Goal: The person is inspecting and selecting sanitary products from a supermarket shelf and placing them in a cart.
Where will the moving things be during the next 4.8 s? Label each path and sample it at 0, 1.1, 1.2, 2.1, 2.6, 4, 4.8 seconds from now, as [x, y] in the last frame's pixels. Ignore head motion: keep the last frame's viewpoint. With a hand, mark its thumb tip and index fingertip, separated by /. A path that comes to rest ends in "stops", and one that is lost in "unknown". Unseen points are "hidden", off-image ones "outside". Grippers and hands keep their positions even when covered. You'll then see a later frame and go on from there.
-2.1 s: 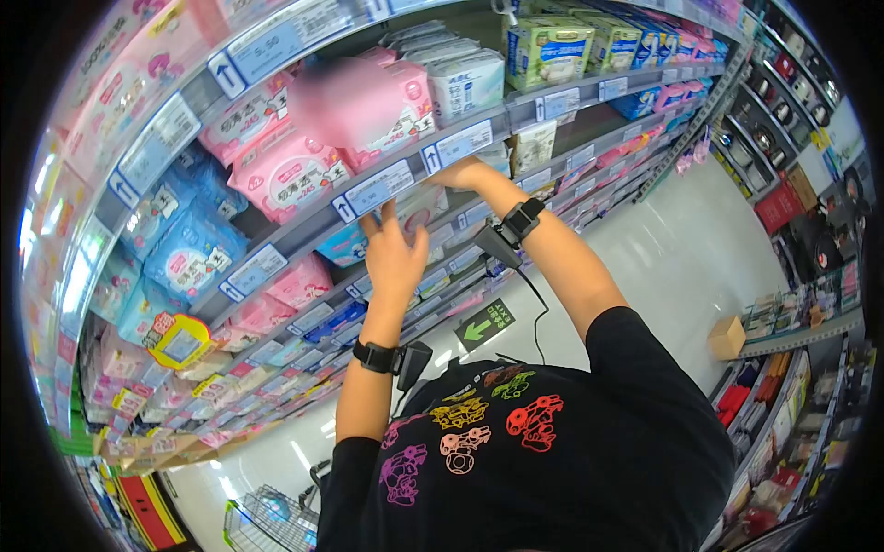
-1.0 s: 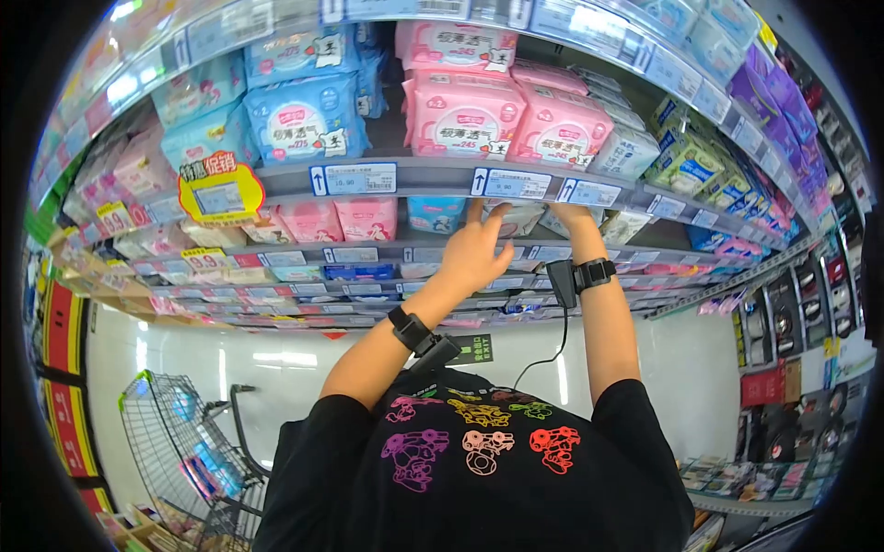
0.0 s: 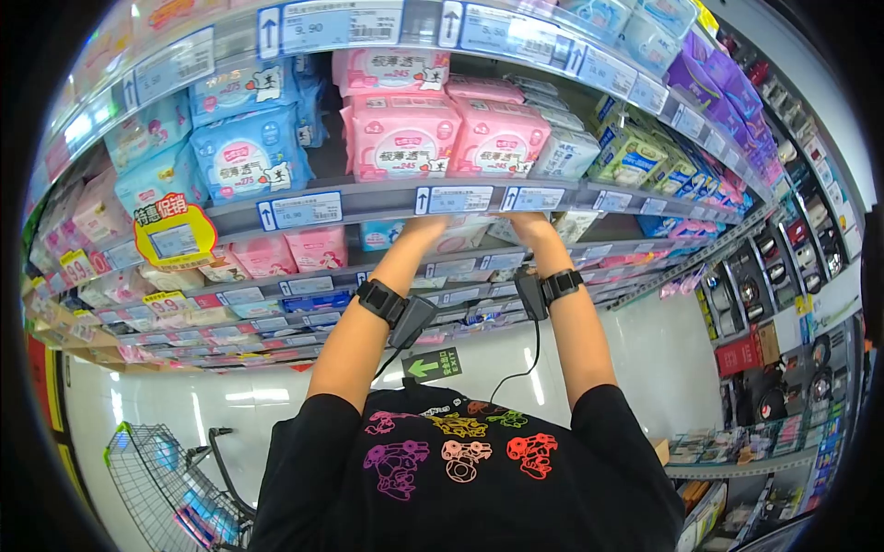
right hand: [488, 209]/[493, 184] [472, 195]/[484, 175] [477, 186]/[484, 176] [478, 216]/[480, 195] [474, 209]/[483, 186] [524, 230]/[524, 201] [492, 226]/[504, 193]

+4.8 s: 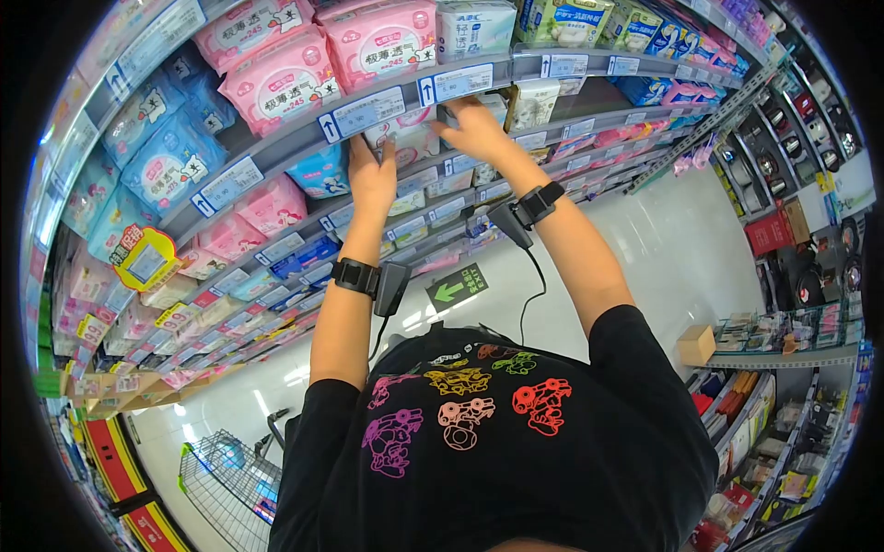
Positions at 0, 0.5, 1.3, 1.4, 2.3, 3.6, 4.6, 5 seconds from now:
left hand: [391, 140]/[357, 120] [386, 161]/[356, 135] [389, 200]/[365, 172] [401, 205]/[371, 174] [423, 283]/[396, 260] [358, 388]/[363, 387] [267, 541]/[263, 540] [261, 510]/[267, 512]
right hand: [430, 128]/[432, 90] [444, 130]/[447, 104] [437, 86]/[440, 75] [435, 84]/[437, 73] [437, 103]/[431, 83] [394, 218]/[408, 205] [266, 521]/[263, 526] [231, 503]/[231, 499]

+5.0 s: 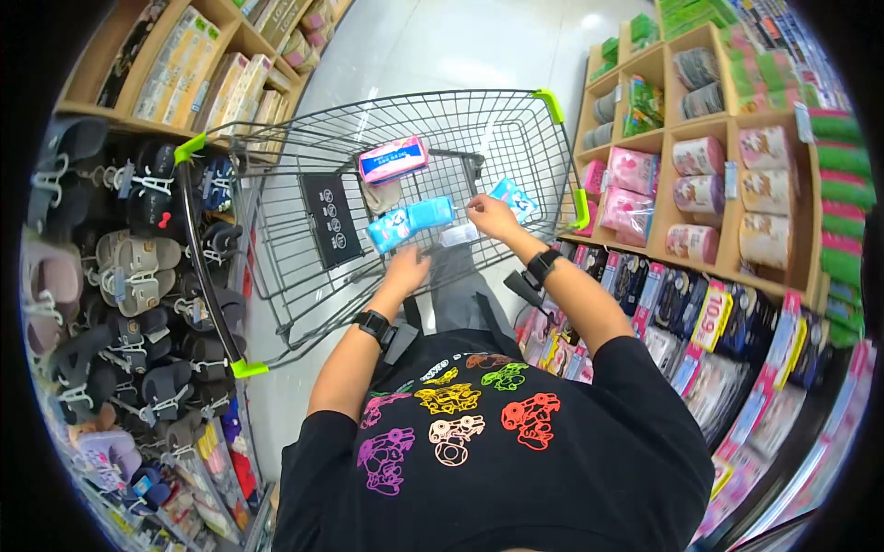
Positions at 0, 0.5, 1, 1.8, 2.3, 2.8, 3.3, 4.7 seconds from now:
white and pale blue sanitary pad pack: [460, 235] [459, 232] [477, 197] [538, 464] [553, 548] outside outside outside
left hand: [426, 257]/[416, 247] [445, 234]/[439, 238] [483, 211]/[479, 209] [529, 457]/[545, 429] outside/[583, 533] outside outside outside
right hand: [467, 211]/[471, 206] [465, 218]/[471, 228] [477, 194]/[482, 182] [551, 488]/[573, 443] outside/[560, 546] outside outside outside

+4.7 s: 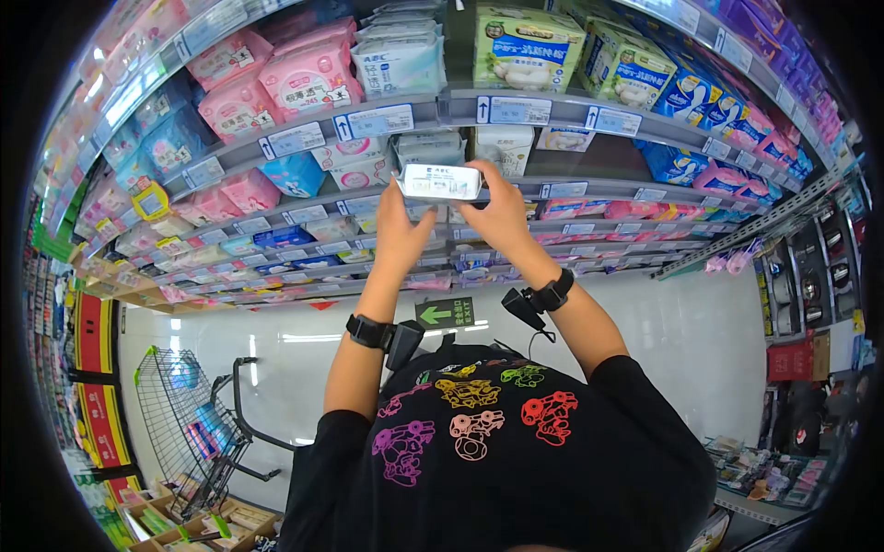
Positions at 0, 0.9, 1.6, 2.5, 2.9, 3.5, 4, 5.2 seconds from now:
white and pale blue sanitary pad pack: [442, 182] [426, 157] stops
left hand: [430, 212]/[397, 170] [423, 195]/[394, 161] [342, 192]/[309, 164] [300, 211]/[271, 185] [301, 216]/[271, 191] [301, 269]/[276, 247] [320, 424]/[314, 415] [213, 235]/[214, 214]
right hand: [461, 201]/[470, 168] [445, 167]/[448, 131] [363, 198]/[349, 172] [304, 211]/[315, 161] [301, 215]/[316, 168] [311, 254]/[307, 218] [355, 402]/[352, 385] [246, 192]/[245, 171]

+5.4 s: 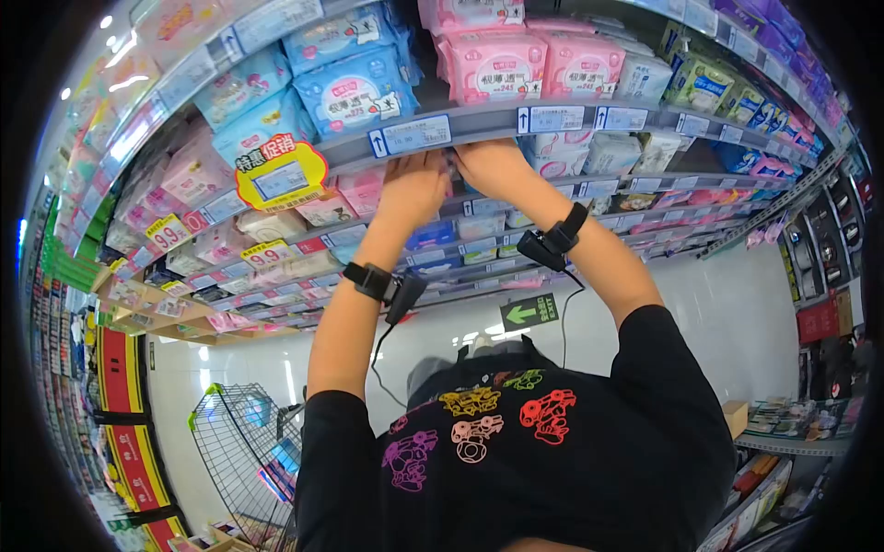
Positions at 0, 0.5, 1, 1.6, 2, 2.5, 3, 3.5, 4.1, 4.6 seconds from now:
right hand: [457, 152]/[454, 134] [449, 130]/[454, 121] [460, 135]/[464, 122] [463, 132]/[467, 118] [461, 124]/[466, 109] [417, 166]/[421, 143] [405, 190]/[398, 149] [417, 188]/[401, 150] [417, 214]/[407, 185] [449, 282]/[442, 261]

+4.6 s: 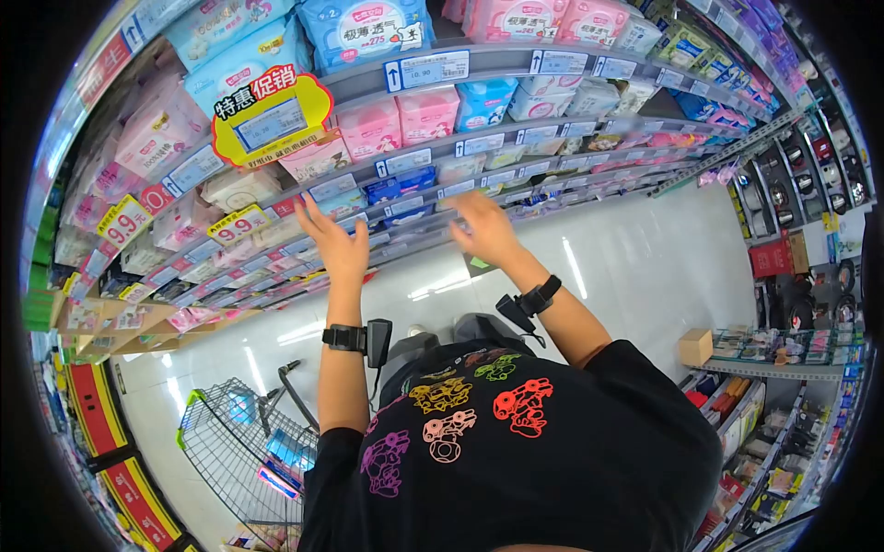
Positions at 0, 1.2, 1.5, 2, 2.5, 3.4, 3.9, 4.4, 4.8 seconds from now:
bright blue sanitary pad pack: [283, 446] [283, 446] [283, 446] [283, 446] [283, 446] [283, 446] [285, 448] [254, 475] [240, 529]
left hand: [356, 219]/[307, 194] [445, 313]/[405, 298] [448, 312]/[411, 295] [446, 324]/[410, 307] [392, 369]/[358, 364] [286, 502]/[288, 497] [286, 465]/[296, 462] [250, 491]/[259, 492] outside/[236, 526]
right hand: [457, 223]/[450, 202] [501, 153]/[504, 134] [505, 158]/[507, 138] [502, 160]/[503, 136] [451, 236]/[450, 207] [260, 484]/[259, 477] [268, 453]/[278, 442] [240, 485]/[245, 471] [238, 523]/[216, 518]

